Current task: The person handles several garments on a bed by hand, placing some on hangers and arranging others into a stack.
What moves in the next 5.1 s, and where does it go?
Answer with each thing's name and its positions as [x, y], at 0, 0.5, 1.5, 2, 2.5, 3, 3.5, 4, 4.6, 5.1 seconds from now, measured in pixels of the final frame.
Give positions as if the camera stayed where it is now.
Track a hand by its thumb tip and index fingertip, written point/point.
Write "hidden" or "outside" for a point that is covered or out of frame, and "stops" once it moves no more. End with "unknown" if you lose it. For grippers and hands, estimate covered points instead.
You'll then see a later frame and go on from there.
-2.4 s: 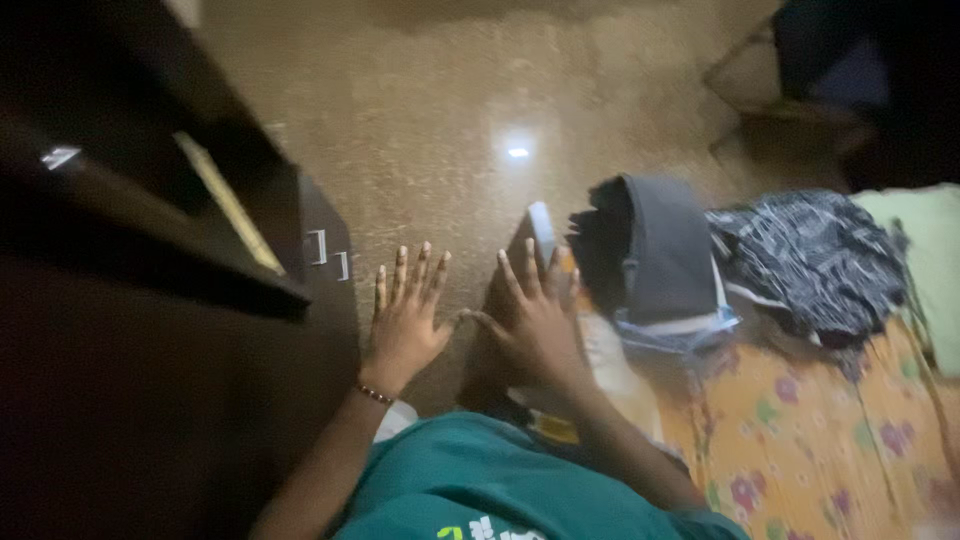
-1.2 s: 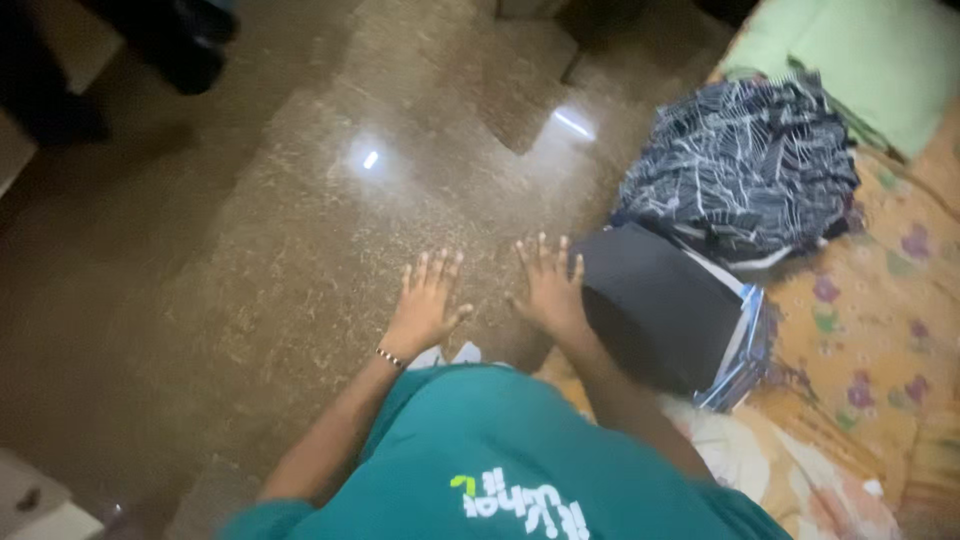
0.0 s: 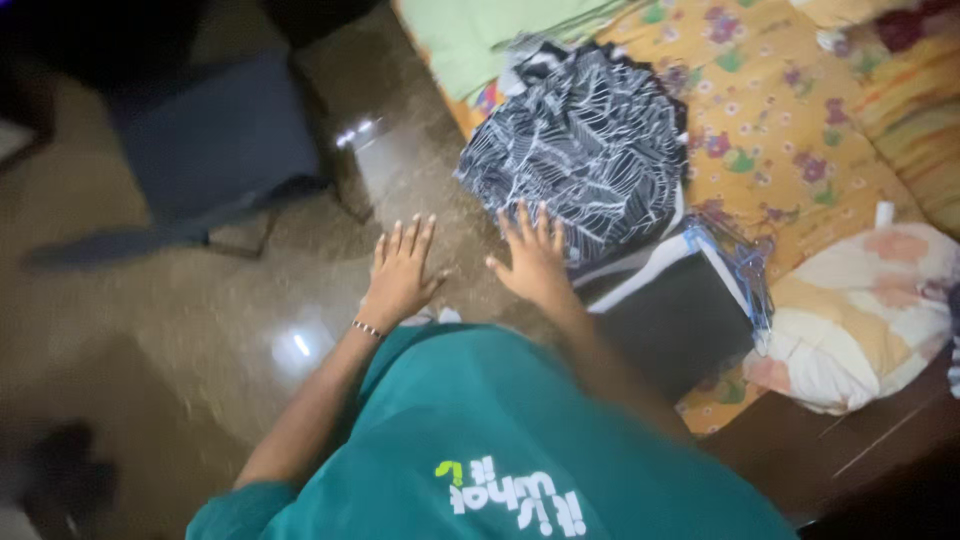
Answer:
left hand: [445, 276]/[429, 219] [459, 111]/[483, 57] [522, 42]/[570, 25] [522, 34]/[567, 21] [516, 148]/[569, 149] [594, 276]/[642, 263] [729, 332]/[788, 312] [728, 361]/[764, 323] [719, 369]/[749, 328] [720, 372]/[747, 332]
right hand: [489, 262]/[502, 210] [509, 180]/[545, 158] [531, 99]/[577, 96] [485, 92]/[526, 109] [475, 204]/[513, 228] [582, 326]/[593, 334] [839, 398]/[839, 403] outside outside outside

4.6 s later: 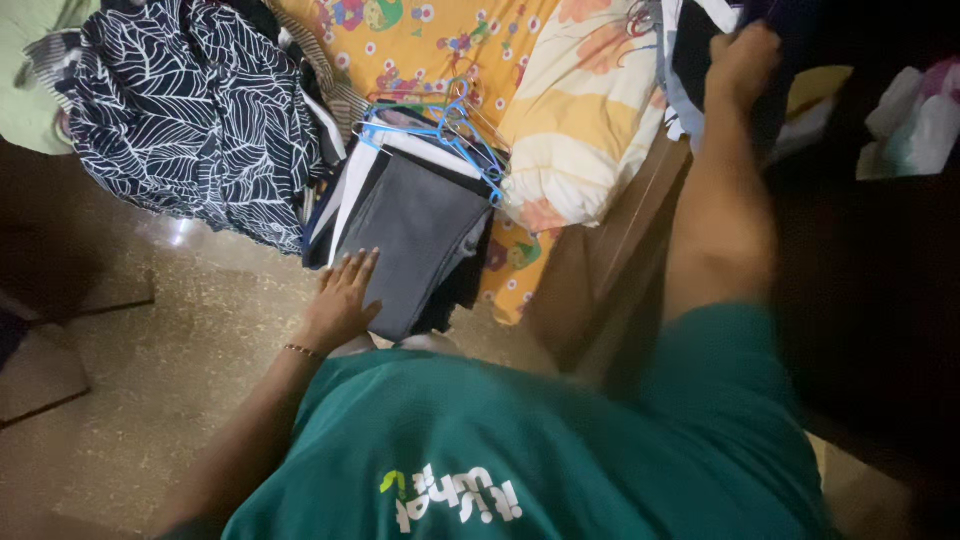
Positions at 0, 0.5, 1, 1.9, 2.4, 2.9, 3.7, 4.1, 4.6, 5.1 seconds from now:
navy long-sleeve shirt on pink hanger: [783, 60] [896, 75] [780, 248] outside outside outside outside outside outside outside
left hand: [381, 305]/[374, 250] [375, 310]/[373, 255] [361, 306]/[359, 245] outside outside outside outside outside outside outside
right hand: [732, 38]/[744, 43] outside [924, 262]/[919, 270] outside outside outside outside outside outside outside

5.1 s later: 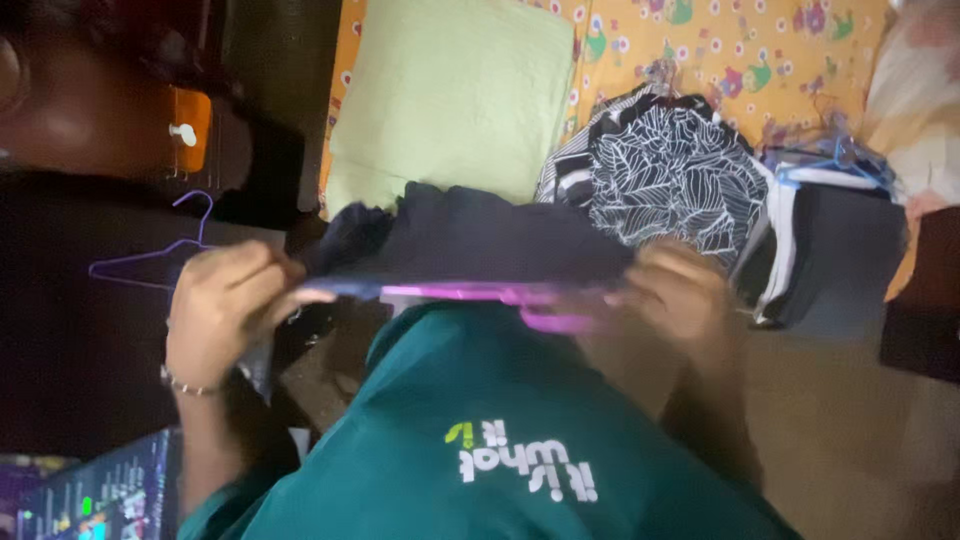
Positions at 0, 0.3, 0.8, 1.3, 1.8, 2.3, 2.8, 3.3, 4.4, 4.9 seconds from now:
navy long-sleeve shirt on pink hanger: [465, 243] [467, 288] [431, 285] [428, 189] [431, 201] [378, 162] stops
left hand: [325, 299]/[287, 278] [298, 283]/[299, 264] [319, 227]/[321, 215] [341, 68]/[339, 63] [370, 41]/[371, 39] [410, 172]/[416, 136] [415, 254]/[421, 212] [532, 300]/[552, 262] [867, 324]/[897, 286] [892, 319]/[896, 276]
right hand: [612, 296]/[627, 287] [628, 366]/[630, 347] [541, 263]/[545, 254] [542, 99]/[544, 89] [520, 74]/[519, 73] [449, 169]/[452, 146] [475, 265]/[483, 243] [543, 329]/[571, 308] outside outside

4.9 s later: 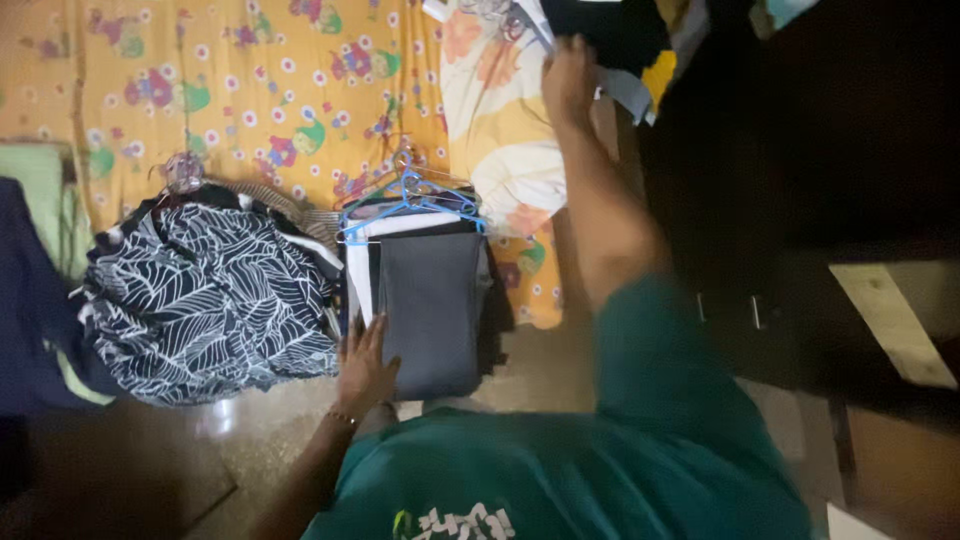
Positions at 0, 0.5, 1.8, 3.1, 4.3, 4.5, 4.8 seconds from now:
black, yellow and white STADIUM polo on hanger: [618, 33] [622, 12] [639, 196] outside outside outside outside
left hand: [401, 357]/[382, 309] [411, 362]/[389, 321] [480, 404]/[488, 287] outside outside outside outside
right hand: [547, 62]/[556, 48] [561, 4]/[566, 2] [528, 385]/[564, 343] outside outside outside outside

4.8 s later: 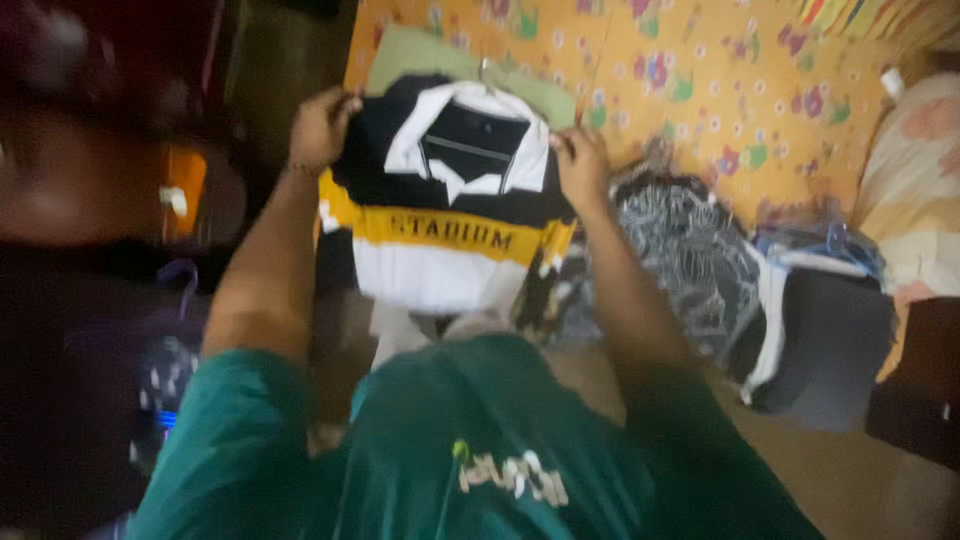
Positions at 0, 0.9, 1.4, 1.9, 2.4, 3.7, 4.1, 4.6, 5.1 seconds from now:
black, yellow and white STADIUM polo on hanger: [447, 229] [398, 230] stops
left hand: [356, 106]/[353, 100] [417, 236]/[417, 196] [446, 240]/[452, 199] [565, 398]/[595, 374] [606, 465]/[643, 450] [942, 524]/outside outside outside outside
right hand: [551, 140]/[559, 137] [461, 249]/[472, 226] [502, 275]/[528, 244] [580, 424]/[619, 407] [628, 508]/[678, 506] outside outside outside outside

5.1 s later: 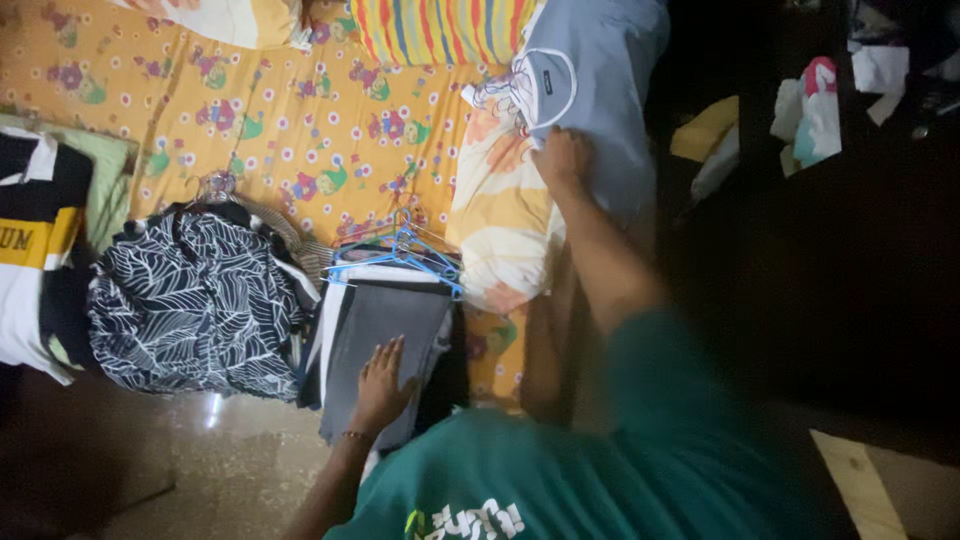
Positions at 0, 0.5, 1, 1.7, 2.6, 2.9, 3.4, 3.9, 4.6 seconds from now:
light blue white-trimmed T-shirt on hanger: [607, 98] [605, 110] [612, 107] [698, 94] [432, 352] outside outside outside outside
left hand: [415, 379]/[398, 338] [426, 364]/[415, 323] [431, 365]/[420, 327] [456, 344]/[447, 303] [248, 467]/[274, 460] outside outside outside outside
right hand: [542, 151]/[554, 138] [546, 148]/[549, 142] [546, 132]/[554, 125] [718, 107]/[750, 83] outside/[236, 477] outside outside outside outside

